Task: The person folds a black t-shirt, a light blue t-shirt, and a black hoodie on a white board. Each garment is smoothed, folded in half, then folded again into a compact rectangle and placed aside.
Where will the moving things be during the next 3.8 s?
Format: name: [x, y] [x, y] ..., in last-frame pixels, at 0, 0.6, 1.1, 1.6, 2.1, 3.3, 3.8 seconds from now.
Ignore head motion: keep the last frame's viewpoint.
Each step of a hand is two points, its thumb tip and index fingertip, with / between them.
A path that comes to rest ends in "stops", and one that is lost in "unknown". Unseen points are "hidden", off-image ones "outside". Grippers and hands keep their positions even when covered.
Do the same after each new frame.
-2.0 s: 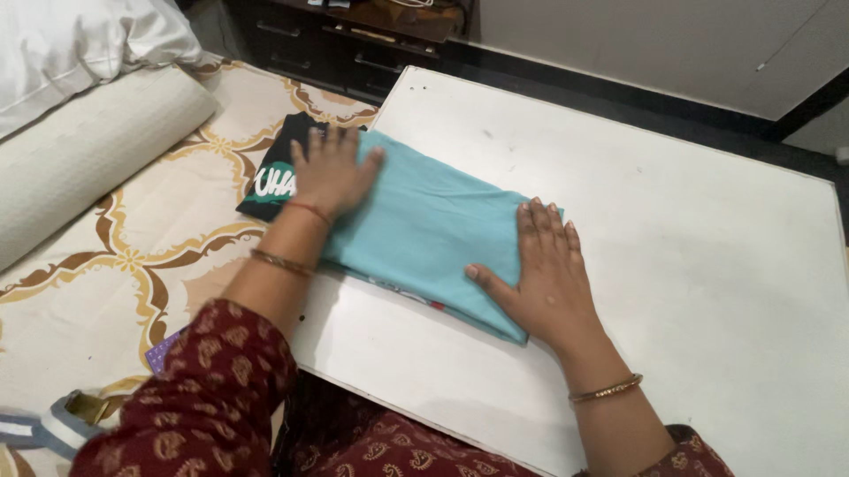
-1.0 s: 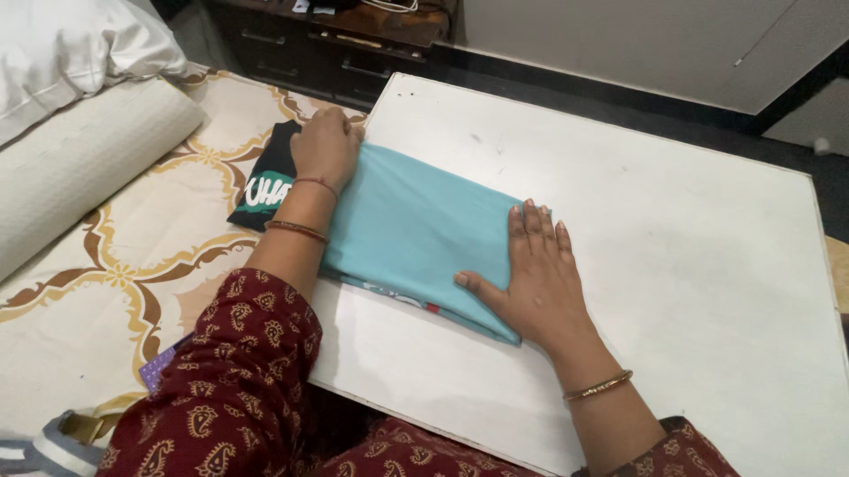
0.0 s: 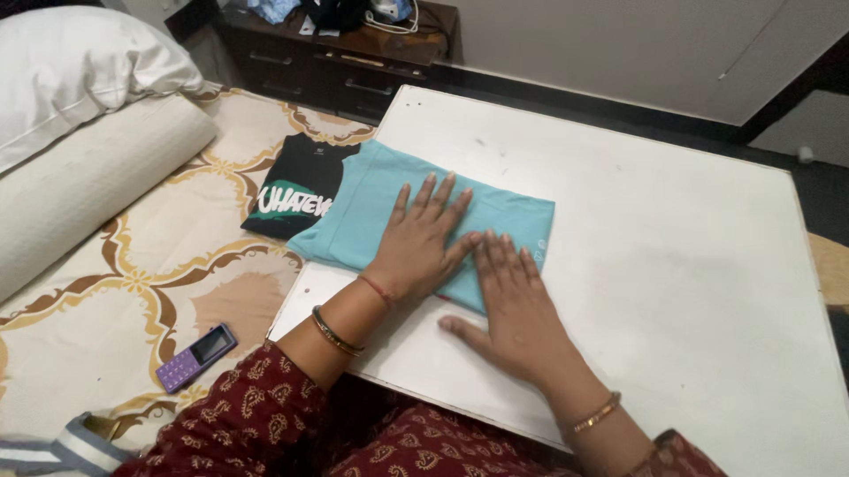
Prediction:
light blue printed t-shirt: [431, 228] [412, 227] [393, 220] [336, 197] [296, 137] [265, 184] hidden
left hand: [470, 235]/[460, 185] [383, 208]/[414, 227] [307, 155]/[381, 160] [304, 171]/[324, 175] [261, 104]/[273, 102] [281, 137]/[272, 130] [719, 185]/[707, 160]
right hand: [442, 324]/[481, 240] [500, 228]/[517, 219] [381, 341]/[361, 307] [416, 230]/[430, 180] [405, 224]/[414, 173] [497, 218]/[525, 180] [840, 391]/outside

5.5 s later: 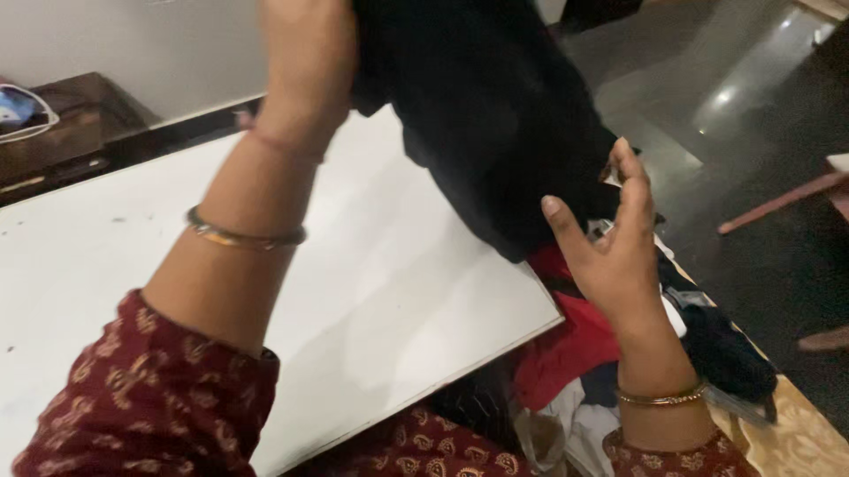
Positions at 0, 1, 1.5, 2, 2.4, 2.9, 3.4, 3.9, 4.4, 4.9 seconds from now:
black sweatpants: hidden [322, 185] [307, 207] [308, 227] [303, 290] [250, 253] [226, 287] [221, 357] [246, 283] [264, 252]
right hand: [548, 206]/[615, 151] [354, 260]/[370, 214] [406, 225]/[424, 165] [458, 208]/[465, 196] [411, 144]/[427, 88] [376, 246]/[380, 189] [305, 327]/[296, 304] [317, 233]/[329, 215] [425, 215]/[436, 185] [441, 211]/[457, 169]

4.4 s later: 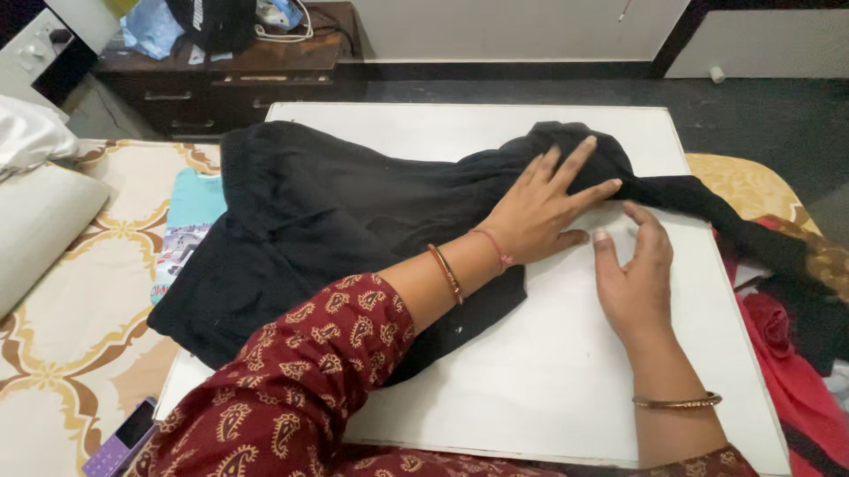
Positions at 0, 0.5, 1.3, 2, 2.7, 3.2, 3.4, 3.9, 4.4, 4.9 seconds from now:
black sweatpants: [411, 225] [427, 204] [464, 245] [417, 259] [403, 252] [408, 246] [426, 246] [413, 238] [413, 244] [405, 246]
left hand: [586, 239]/[619, 187] [616, 190]/[616, 157] outside [405, 163]/[383, 127] [308, 243]/[294, 197] [321, 235]/[291, 182] [418, 252]/[416, 198] [555, 301]/[549, 279] [561, 384]/[557, 355] [639, 280]/[635, 266]
right hand: [606, 235]/[633, 210] [620, 237]/[659, 202] [557, 245]/[626, 200] [748, 237]/outside [459, 282]/[472, 233] [464, 300]/[502, 233] [590, 253]/[647, 205] [841, 235]/outside [782, 378]/[845, 367] [731, 305]/[769, 298]

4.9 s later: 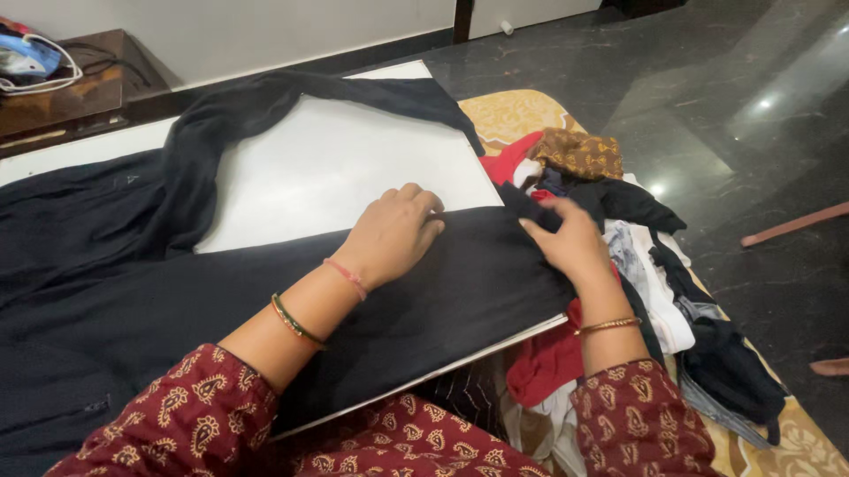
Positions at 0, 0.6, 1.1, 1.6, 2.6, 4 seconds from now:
black sweatpants: [232, 278] [212, 269] [272, 273] [214, 287] [226, 273] [217, 263]
left hand: [439, 226]/[435, 216] [414, 211]/[399, 190] [286, 225]/[282, 230] [201, 245]/[213, 247] [217, 234]/[216, 228] outside
right hand: [531, 217]/[555, 201] [606, 198]/[640, 202] [324, 305]/[325, 246] [266, 400]/[266, 277] [201, 432]/[183, 326] [177, 347]/[179, 268]

